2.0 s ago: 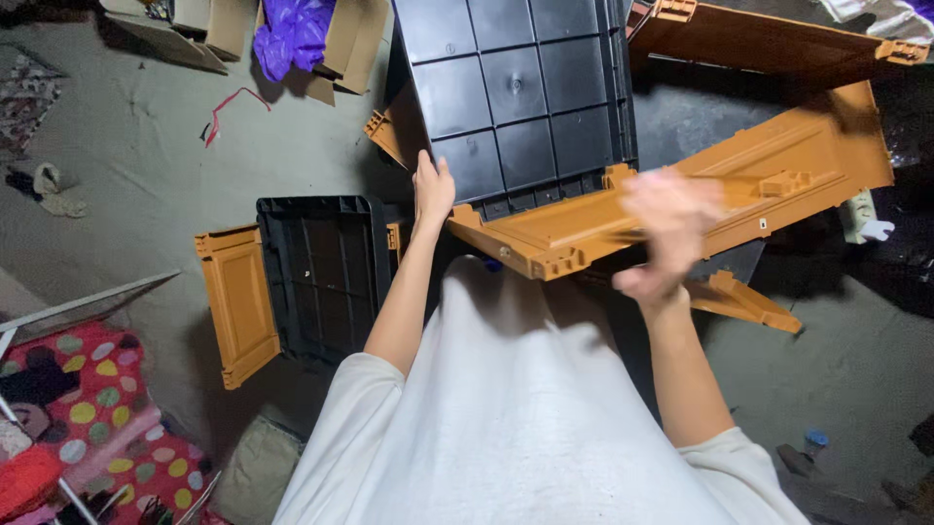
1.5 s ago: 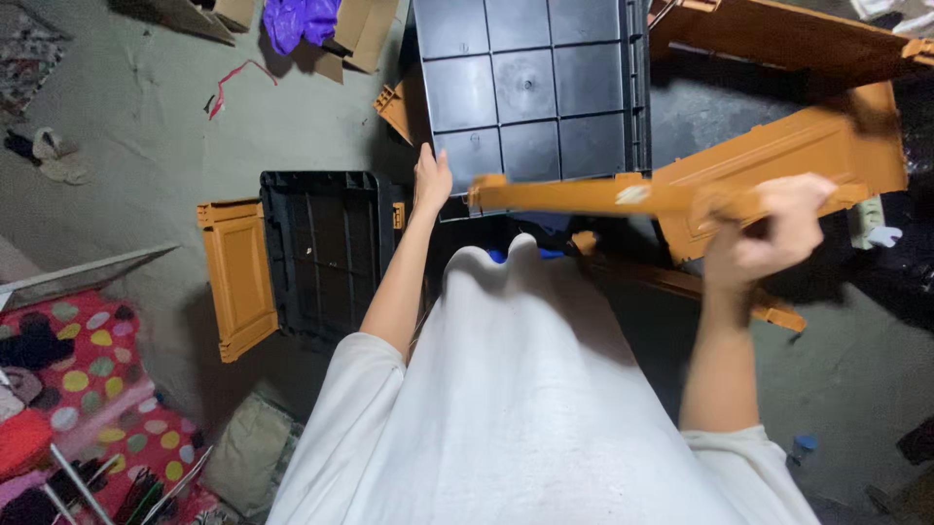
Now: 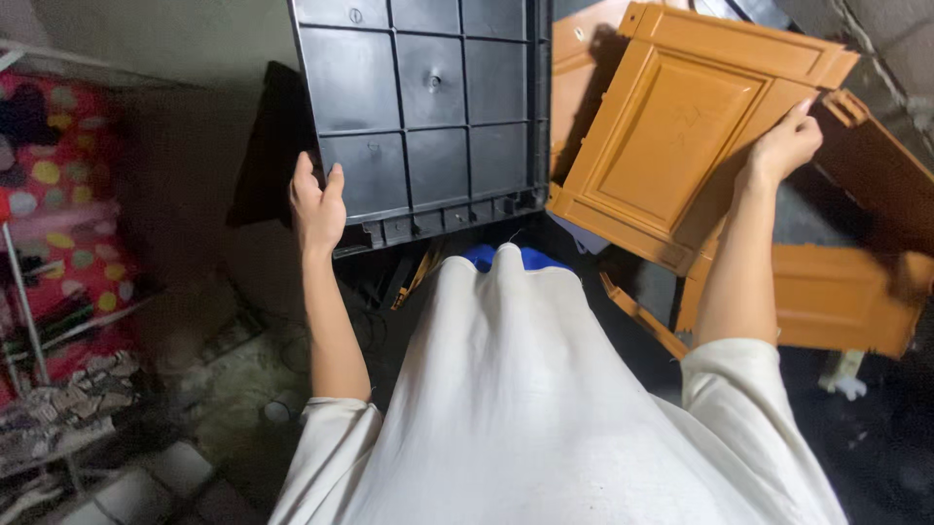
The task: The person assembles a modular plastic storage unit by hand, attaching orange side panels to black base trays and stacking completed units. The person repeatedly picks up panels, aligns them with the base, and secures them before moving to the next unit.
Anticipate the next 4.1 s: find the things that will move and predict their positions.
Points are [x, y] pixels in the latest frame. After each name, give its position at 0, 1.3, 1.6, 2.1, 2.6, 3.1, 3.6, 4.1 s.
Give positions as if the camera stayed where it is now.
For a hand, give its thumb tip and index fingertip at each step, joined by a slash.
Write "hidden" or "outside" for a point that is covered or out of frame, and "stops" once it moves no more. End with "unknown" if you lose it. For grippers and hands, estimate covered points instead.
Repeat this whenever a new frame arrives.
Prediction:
black plastic tray with ribbed underside: [432, 80] [673, 183] [737, 245] [802, 271] [843, 223] [877, 200] [863, 199] [860, 195]
orange plastic side panel: [683, 139] hidden [712, 55] stops
left hand: [339, 164]/[334, 157] [520, 161]/[523, 171] [595, 199]/[600, 195] [657, 228]/[661, 210] [705, 168]/[708, 156] [727, 152]/[730, 139] [721, 158]/[719, 146] [720, 163]/[714, 149]
right hand: [813, 93]/[784, 126] [790, 316]/[753, 326] [816, 394]/[776, 399] [877, 409]/[834, 414] [893, 372]/[868, 371] outside/[897, 361] outside/[908, 348] outside/[913, 346]

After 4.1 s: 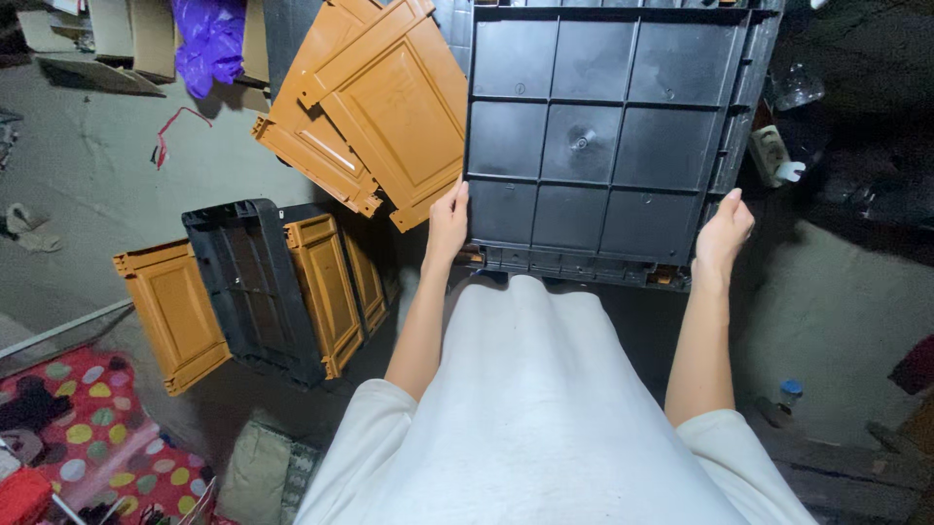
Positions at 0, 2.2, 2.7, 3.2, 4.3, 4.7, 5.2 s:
black plastic tray with ribbed underside: [584, 140] hidden [566, 168] [555, 181] [571, 209] [551, 194] [555, 220]
left hand: [465, 185]/[463, 173] [421, 251]/[432, 252] [451, 280]/[454, 261] [446, 278]/[452, 257] [526, 317]/[530, 312] [590, 296]/[599, 303] [596, 295]/[612, 303]

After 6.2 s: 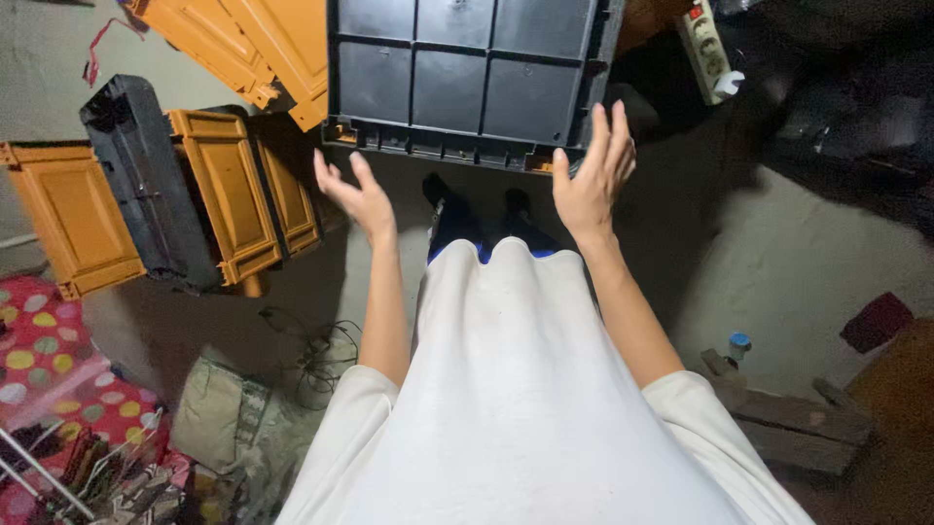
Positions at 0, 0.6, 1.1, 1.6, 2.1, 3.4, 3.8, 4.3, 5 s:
black plastic tray with ribbed underside: [460, 51] outside outside outside outside outside outside outside outside
left hand: [359, 157]/[326, 152] [366, 120]/[315, 91] outside outside outside outside outside outside outside
right hand: [559, 155]/[596, 111] [485, 141]/[502, 93] outside outside outside outside outside outside outside

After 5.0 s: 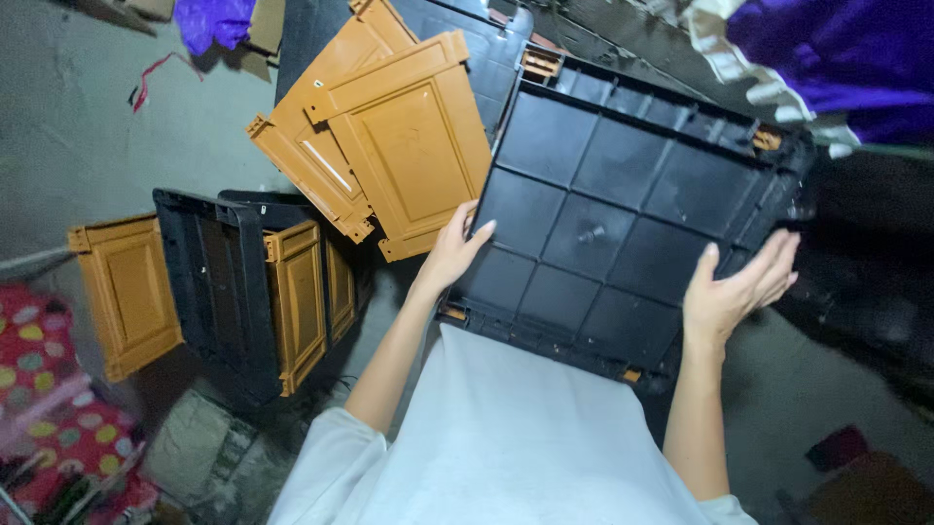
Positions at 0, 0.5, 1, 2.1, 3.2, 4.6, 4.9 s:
black plastic tray with ribbed underside: [594, 233] [579, 228] [544, 248] [315, 356] [515, 295] [696, 198] [694, 190]
left hand: [488, 219]/[482, 202] [464, 230]/[463, 224] [410, 267]/[407, 255] [273, 433]/[258, 435] [382, 239]/[360, 205] [588, 167]/[568, 102] [589, 160]/[570, 98]
right hand: [706, 249]/[778, 231] [697, 287]/[693, 291] [694, 312]/[684, 324] [434, 290]/[448, 305] [691, 320]/[684, 262] [808, 241]/[840, 191] [801, 237]/[831, 193]

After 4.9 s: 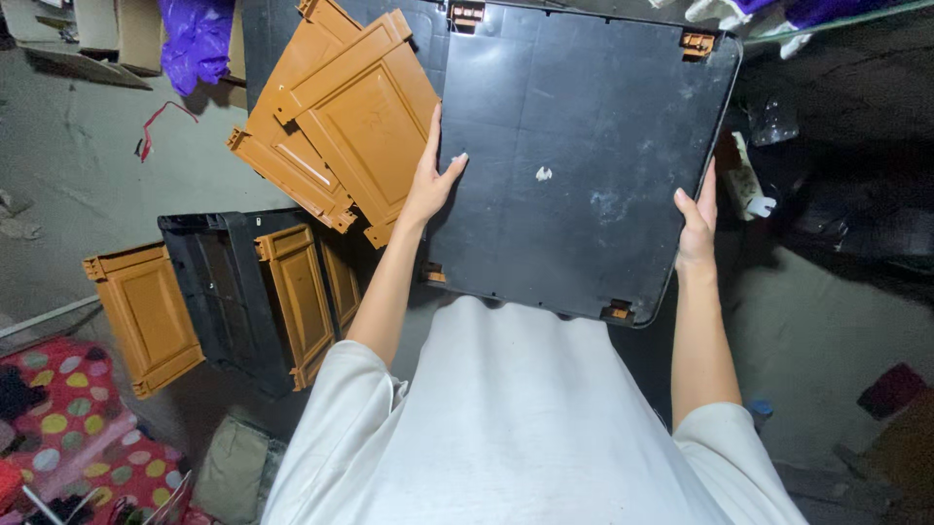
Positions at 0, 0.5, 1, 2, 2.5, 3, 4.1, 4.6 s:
black plastic tray with ribbed underside: [569, 168] [571, 169] [576, 170] [581, 168] [585, 164] [589, 173] [567, 178] [450, 222]
left hand: [467, 157]/[437, 104] [480, 140]/[446, 93] [514, 130]/[487, 79] [438, 223]/[426, 192] [425, 279]/[439, 266] [423, 280]/[428, 267] [404, 258]/[409, 251] [360, 352]/[374, 371]
right hand: [677, 195]/[703, 148] [669, 165]/[723, 125] [634, 133]/[682, 90] [567, 199]/[609, 149] [462, 294]/[474, 241] [485, 285]/[497, 239] [692, 243]/[677, 259] [581, 241]/[581, 250]

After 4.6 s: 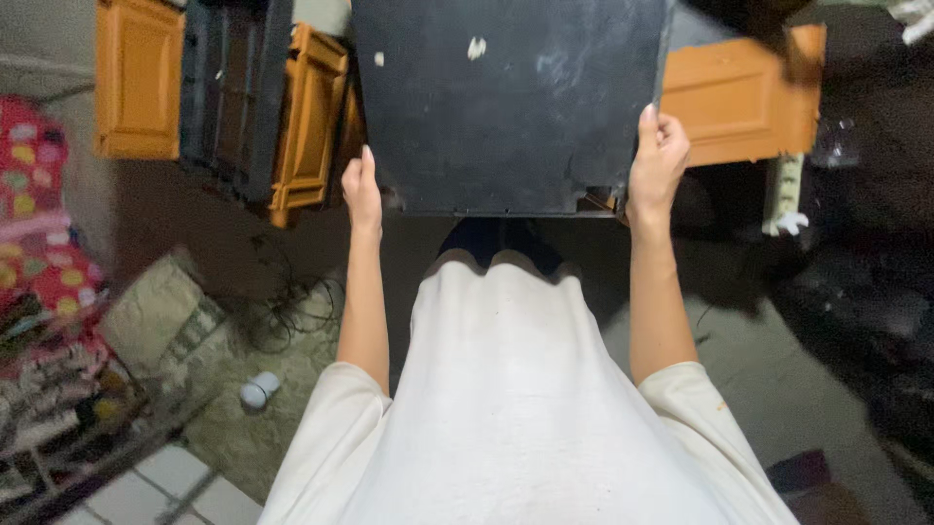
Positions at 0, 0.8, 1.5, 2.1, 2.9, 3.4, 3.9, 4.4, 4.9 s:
black plastic tray with ribbed underside: [508, 73] [515, 42] [550, 36] outside outside outside stops
deep black plastic base tray: [233, 90] [233, 90] [233, 90] [233, 90] [233, 90] [233, 90] [233, 90] [218, 76] [46, 116]
left hand: [366, 151]/[371, 180] [353, 124]/[357, 149] [376, 37]/[380, 62] [372, 2]/[370, 5] [394, 68]/[393, 42] [304, 73]/[298, 52] [298, 164]/[288, 156] [207, 158]/[195, 152] [47, 217]/[28, 213]
right hand: [651, 112]/[640, 129] [609, 104]/[586, 116] [608, 82]/[589, 85] [605, 18]/[585, 24] [546, 30]/[547, 56] [449, 103]/[450, 93] [382, 148]/[385, 140] [413, 201]/[413, 195] [273, 110]/[279, 102]

